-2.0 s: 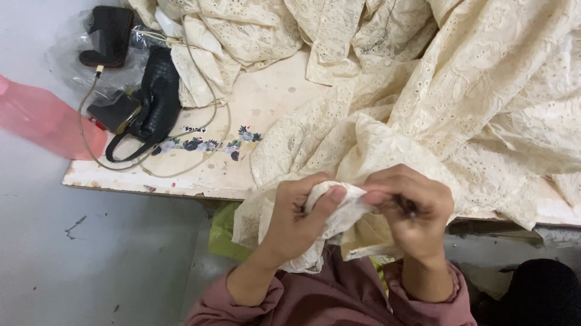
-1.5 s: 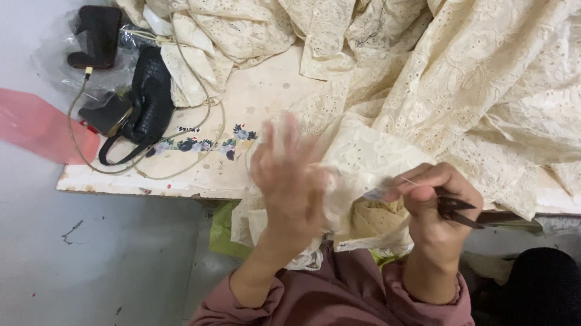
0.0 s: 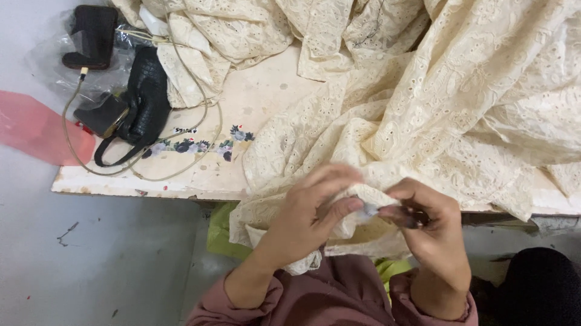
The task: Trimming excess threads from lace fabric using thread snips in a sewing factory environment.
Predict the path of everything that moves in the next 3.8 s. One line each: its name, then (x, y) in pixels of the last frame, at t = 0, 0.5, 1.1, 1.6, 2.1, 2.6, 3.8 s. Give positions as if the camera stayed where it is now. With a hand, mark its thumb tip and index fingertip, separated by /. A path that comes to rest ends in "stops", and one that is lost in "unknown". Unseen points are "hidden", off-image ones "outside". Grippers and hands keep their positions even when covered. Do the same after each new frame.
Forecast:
cream lace garment: (350, 195) (338, 194) (320, 190) (325, 188) (328, 187) (327, 187) (331, 190)
black thread snips: (409, 216) (446, 177) (380, 213) (401, 203) (357, 203) (361, 197) (373, 205)
left hand: (359, 201)/(360, 170) (291, 181)/(306, 194) (339, 199)/(323, 201) (344, 201)/(328, 200) (346, 202)/(332, 202) (352, 202)/(332, 206) (350, 206)/(321, 185)
right hand: (386, 211)/(383, 201) (431, 179)/(431, 160) (346, 206)/(348, 179) (389, 220)/(397, 177) (355, 210)/(362, 196) (367, 201)/(372, 196) (370, 209)/(379, 201)

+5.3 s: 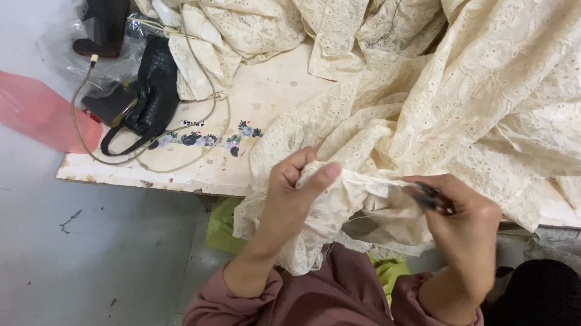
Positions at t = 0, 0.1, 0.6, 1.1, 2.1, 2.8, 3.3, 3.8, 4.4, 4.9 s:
cream lace garment: (340, 195) (344, 195) (345, 199) (345, 197) (427, 156) (337, 159) (325, 167) (318, 168) (312, 170) (333, 187)
black thread snips: (431, 197) (448, 208) (440, 199) (437, 221) outside (498, 197) (376, 191) (366, 225) (417, 209) (431, 164)
left hand: (332, 168)/(321, 185) (320, 160)/(307, 177) (386, 217)/(379, 199) (381, 200)/(373, 187) (375, 143)/(383, 122) (231, 129)/(240, 124) (241, 172)/(259, 166) (317, 178)/(307, 161) (312, 199)/(308, 220) (377, 151)/(371, 148)
right hand: (410, 196)/(413, 183) (419, 205)/(414, 194) (399, 199)/(396, 192) (401, 205)/(395, 196) outside (459, 169)/(452, 174) (379, 197)/(353, 178) (347, 211)/(342, 209) (394, 188)/(390, 188) (402, 180)/(397, 158)

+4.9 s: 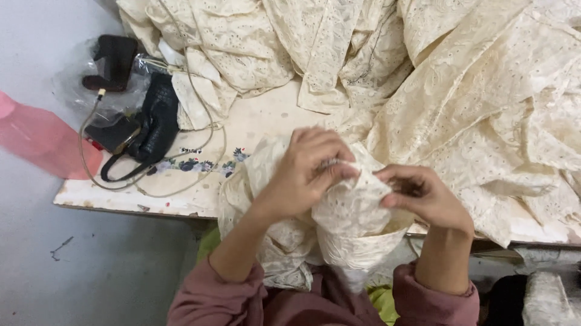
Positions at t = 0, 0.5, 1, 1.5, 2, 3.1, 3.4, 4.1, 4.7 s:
cream lace garment: (322, 208) (338, 185) (334, 199) (323, 188) (324, 187) (319, 190) (317, 190) (316, 192) (330, 189)
black thread snips: (407, 187) (433, 145) (403, 174) (414, 159) (411, 166) (395, 177) (407, 188) (398, 193) (444, 187)
left hand: (358, 176)/(353, 173) (345, 118)/(341, 118) (365, 179)/(330, 169) (357, 182)/(386, 172) (353, 181)/(381, 149) (350, 180)/(363, 154) (314, 273)/(345, 270) (317, 189)/(311, 186) (301, 173)/(281, 147)
right hand: (382, 202)/(378, 183) (404, 125)/(412, 118) (371, 176)/(376, 154) (376, 155)/(378, 155) (399, 171)/(394, 163) (378, 196)/(374, 166) (381, 183)/(386, 177) (370, 184)/(384, 183) (432, 162)/(440, 163)

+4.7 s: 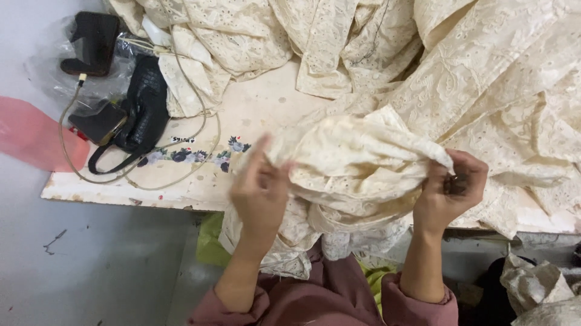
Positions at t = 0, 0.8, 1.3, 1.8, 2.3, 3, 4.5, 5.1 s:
cream lace garment: (331, 186) (334, 187) (337, 191) (339, 189) (327, 192) (332, 195) (348, 200) (361, 183)
black thread snips: (454, 184) (454, 212) (463, 194) (487, 181) (451, 207) (452, 202) (453, 169) (504, 197)
left hand: (299, 170)/(277, 141) (313, 178)/(312, 188) (300, 172)/(306, 167) (356, 215)/(352, 198) (349, 196)/(337, 193) (366, 194)/(365, 205) (318, 176)/(335, 145) (304, 141)/(337, 140)
right hand: (442, 156)/(451, 158) (454, 183)/(437, 194) (441, 170)/(457, 177) (445, 167)/(458, 163) (416, 182)/(411, 186) (415, 180)/(404, 185) (432, 164)/(427, 146) (461, 162)/(486, 139)

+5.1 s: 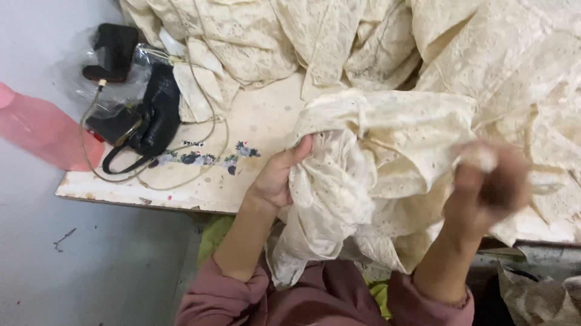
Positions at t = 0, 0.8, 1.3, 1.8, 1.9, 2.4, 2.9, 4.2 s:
black thread snips: (497, 188) (504, 192) (490, 178) (436, 200) (427, 185) (439, 168) (408, 174) (416, 231)
left hand: (310, 137)/(340, 138) (317, 178)/(331, 169) (367, 177)/(368, 177) (374, 172)/(374, 173) (385, 183)/(377, 171) (377, 182)/(396, 182) (377, 178)/(393, 145) (332, 216)/(325, 218)
right hand: (457, 157)/(479, 134) (489, 162)/(490, 166) (470, 149)/(466, 153) (402, 191)/(414, 166) (384, 170)/(387, 171) (400, 152)/(400, 155) (401, 178)/(400, 164) (394, 213)/(386, 224)

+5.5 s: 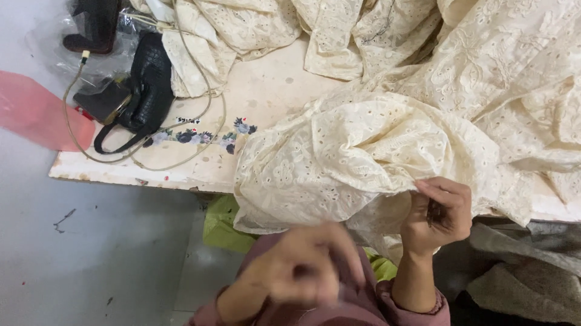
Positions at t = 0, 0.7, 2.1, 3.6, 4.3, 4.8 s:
cream lace garment: (363, 168) (363, 173) (373, 179) (361, 165) (358, 164) (353, 171)
black thread snips: (436, 213) (467, 207) (481, 215) (430, 165) (416, 194) (480, 184)
left hand: (329, 276)/(336, 287) (295, 165)/(296, 168) (328, 196)/(327, 213) (325, 120)/(311, 100) (357, 167)/(355, 153) (341, 166)/(351, 162)
right hand: (417, 183)/(420, 188) (434, 182)/(435, 178) (428, 210)/(425, 182) (419, 131)/(420, 142) (375, 170)/(386, 160) (456, 164)/(436, 176)

